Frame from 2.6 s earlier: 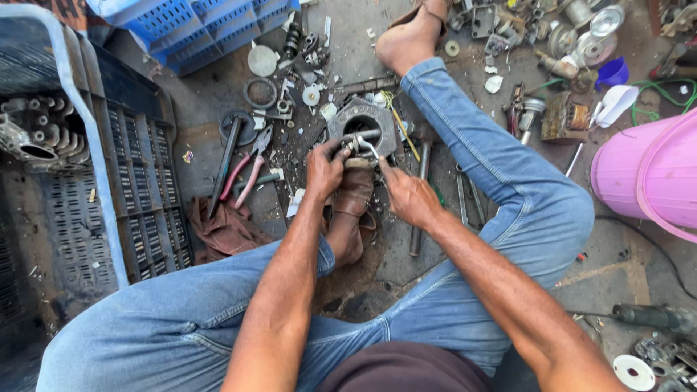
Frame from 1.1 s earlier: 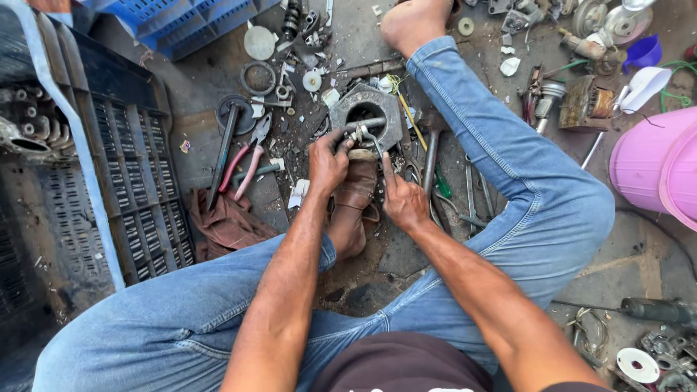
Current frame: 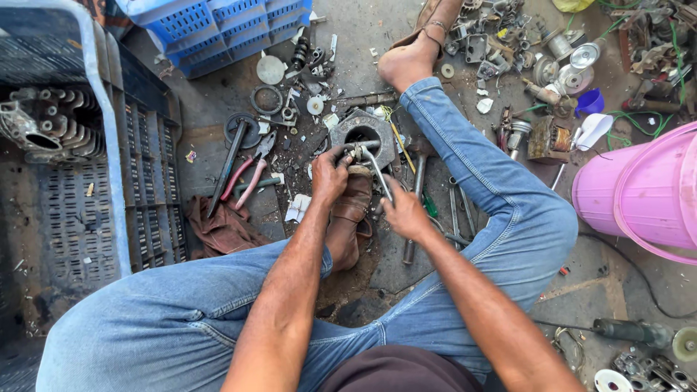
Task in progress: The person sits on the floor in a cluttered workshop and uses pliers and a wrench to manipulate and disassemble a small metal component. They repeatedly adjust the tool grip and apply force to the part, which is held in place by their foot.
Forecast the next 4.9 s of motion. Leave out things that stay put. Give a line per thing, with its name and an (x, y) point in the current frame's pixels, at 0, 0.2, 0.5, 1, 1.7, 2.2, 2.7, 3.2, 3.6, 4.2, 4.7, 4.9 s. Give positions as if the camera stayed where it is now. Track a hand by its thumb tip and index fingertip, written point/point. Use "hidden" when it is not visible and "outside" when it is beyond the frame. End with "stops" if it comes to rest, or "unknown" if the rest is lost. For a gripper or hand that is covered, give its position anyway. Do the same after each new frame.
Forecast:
silver ring wrench: (387, 193) (396, 186) (394, 156) (380, 143) (382, 177) (380, 176) (377, 186) (383, 197) (393, 182) (382, 145) (376, 135) (382, 140)
right hand: (382, 200)/(385, 172) (395, 194)/(393, 170) (402, 163)/(406, 156) (390, 151)/(396, 146) (397, 203)/(387, 172) (395, 198)/(384, 168) (386, 213)/(381, 179) (378, 205)/(380, 195) (393, 192)/(398, 186) (382, 152)/(393, 154) (382, 142)/(387, 129) (388, 147)/(393, 135)

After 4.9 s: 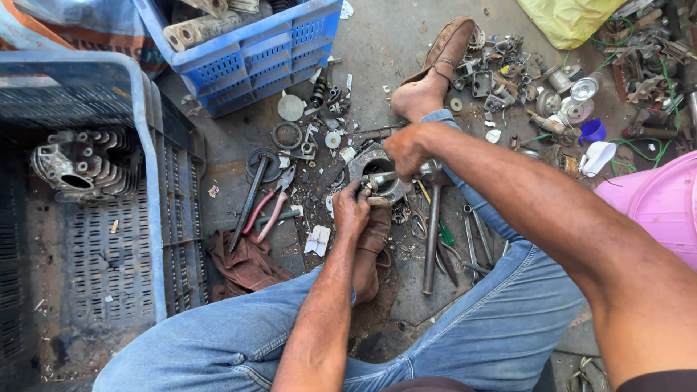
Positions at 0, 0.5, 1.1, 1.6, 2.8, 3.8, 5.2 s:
silver ring wrench: (402, 173) (401, 197) (396, 216) (396, 225) (404, 222) (414, 207) (411, 204)
left hand: (366, 188)/(365, 179) (363, 189)/(364, 179) (365, 189)/(364, 179) (368, 189)/(363, 167) (380, 183)/(363, 172) (368, 189)/(358, 169) (369, 185)/(364, 181)
right hand: (408, 180)/(412, 168) (417, 216)/(418, 210) (403, 238)/(404, 223) (393, 241)/(398, 215) (406, 239)/(408, 217) (417, 220)/(412, 206) (418, 217)/(422, 211)

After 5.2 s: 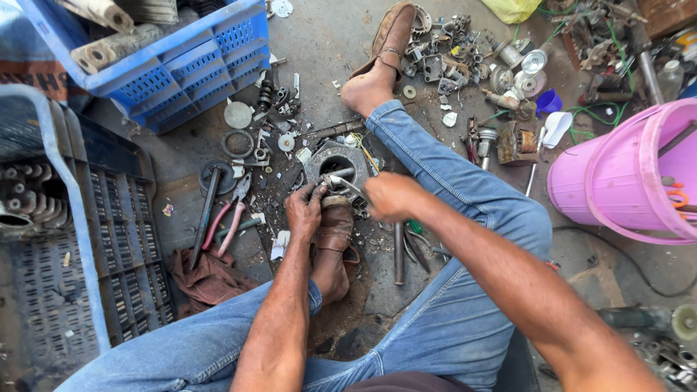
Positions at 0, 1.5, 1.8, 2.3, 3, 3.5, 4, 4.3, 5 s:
silver ring wrench: (367, 198) (365, 181) (356, 168) (348, 165) (351, 183) (354, 197) (356, 216) stops
right hand: (375, 210)/(380, 204) (382, 188)/(382, 182) (364, 172)/(371, 166) (359, 162)/(365, 155) (369, 193)/(367, 185) (373, 214)/(373, 213) (362, 239)/(364, 222) (354, 242)/(359, 215) (358, 243)/(366, 226)

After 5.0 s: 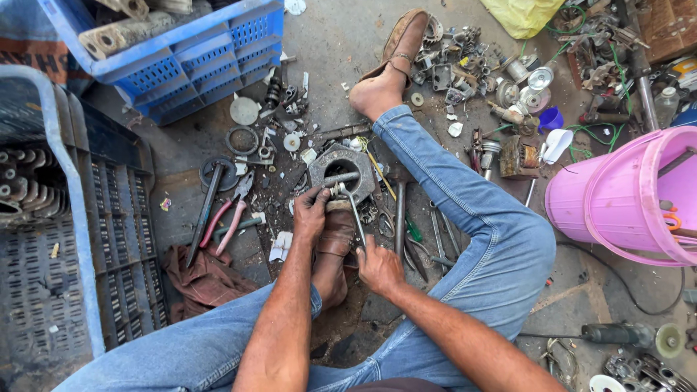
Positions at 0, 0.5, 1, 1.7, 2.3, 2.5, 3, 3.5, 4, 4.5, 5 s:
silver ring wrench: (359, 226) (358, 225) (358, 226) (361, 218) (387, 200) (385, 192) (376, 192) (379, 193) (378, 191) (370, 180) (373, 181)
left hand: (332, 185)/(333, 179) (331, 185)/(334, 179) (330, 186)/(335, 181) (329, 186)/(322, 182) (332, 186)/(331, 182) (333, 184)/(331, 180) (346, 183)/(326, 164) (344, 185)/(328, 170) (329, 186)/(316, 169) (328, 187)/(320, 185) (327, 187)/(321, 184)
right hand: (358, 250)/(368, 232) (356, 248)/(367, 235) (366, 255)/(366, 233) (361, 243)/(368, 231) (400, 215)/(405, 208) (397, 207)/(406, 202) (388, 207)/(396, 200) (387, 208)/(397, 202) (390, 203)/(398, 196) (375, 188)/(386, 181) (383, 187)/(393, 182)

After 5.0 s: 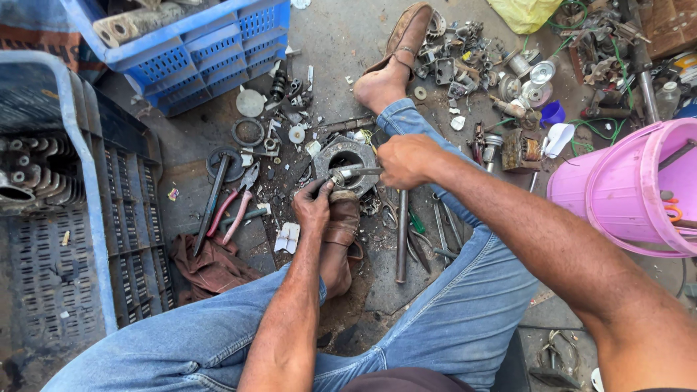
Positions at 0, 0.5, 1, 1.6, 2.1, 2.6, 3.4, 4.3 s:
silver ring wrench: (377, 171) (378, 183) (379, 194) (385, 187) (373, 189) (373, 208) (362, 219) (355, 233)
right hand: (387, 176)/(397, 172) (394, 199)/(401, 197) (396, 214)/(396, 205) (397, 200)/(402, 193) (390, 207)/(390, 199) (383, 227)/(386, 219) (366, 245)/(369, 219) (366, 251)/(369, 240)

